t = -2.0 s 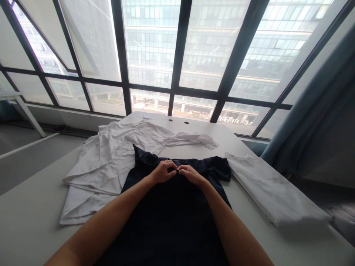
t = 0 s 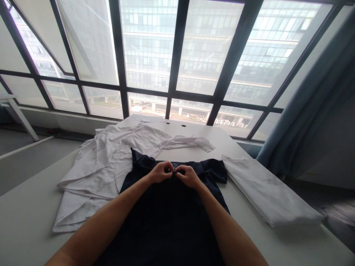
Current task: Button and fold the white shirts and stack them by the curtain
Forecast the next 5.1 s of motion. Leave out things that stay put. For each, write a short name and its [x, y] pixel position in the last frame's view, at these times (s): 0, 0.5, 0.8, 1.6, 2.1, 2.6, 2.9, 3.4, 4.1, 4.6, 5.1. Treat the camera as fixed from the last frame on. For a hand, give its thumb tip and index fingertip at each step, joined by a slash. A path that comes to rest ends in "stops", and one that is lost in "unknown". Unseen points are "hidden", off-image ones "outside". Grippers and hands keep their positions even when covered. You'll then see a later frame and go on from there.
left hand: [173, 173]/[173, 171] [174, 173]/[175, 169] [169, 165]/[169, 162] [174, 166]/[173, 166] [173, 169]/[174, 170] [174, 171]/[173, 171] [173, 169]/[173, 170] [173, 170]/[175, 171] [173, 172]/[172, 172] [173, 171]/[174, 171] [175, 168]/[172, 172]
right hand: [176, 173]/[174, 172] [178, 171]/[176, 173] [178, 164]/[181, 166] [178, 165]/[177, 168] [178, 168]/[178, 170] [178, 169]/[179, 171] [177, 170]/[177, 172] stops

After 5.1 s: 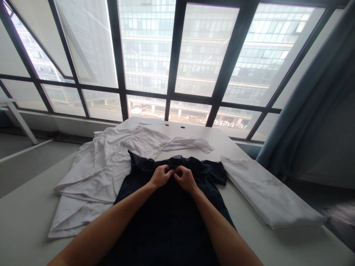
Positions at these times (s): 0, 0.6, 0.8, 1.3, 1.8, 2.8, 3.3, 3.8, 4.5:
navy short-sleeved button-up shirt: [168, 213] [167, 212] [167, 212] [167, 212] [166, 210] [172, 190] [175, 198] [176, 201] [174, 185]
left hand: [174, 170]/[170, 174] [171, 170]/[172, 167] [171, 169]/[171, 168] [171, 170]/[170, 168] [165, 163]/[165, 160] [142, 140]/[142, 142] [150, 169]/[153, 160] [147, 149]/[147, 151] [147, 133]/[148, 131]
right hand: [174, 173]/[175, 174] [175, 172]/[175, 173] [174, 171]/[174, 173] [176, 171]/[175, 172] [184, 165]/[183, 166] [223, 158]/[223, 157] [220, 163]/[222, 165] [219, 166]/[219, 165] [205, 141]/[205, 139]

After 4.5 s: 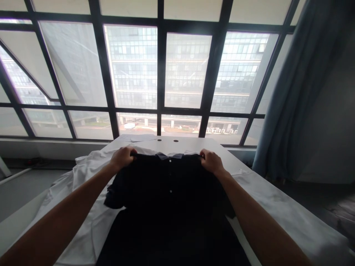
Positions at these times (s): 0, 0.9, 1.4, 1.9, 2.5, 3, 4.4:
navy short-sleeved button-up shirt: [171, 218] [168, 217] [167, 223] [166, 225] [165, 234] [169, 252] outside
right hand: [199, 157]/[199, 155] [210, 180]/[213, 177] [211, 169]/[214, 171] [195, 164]/[196, 158] [176, 196]/[179, 183] [194, 208]/[203, 194] outside

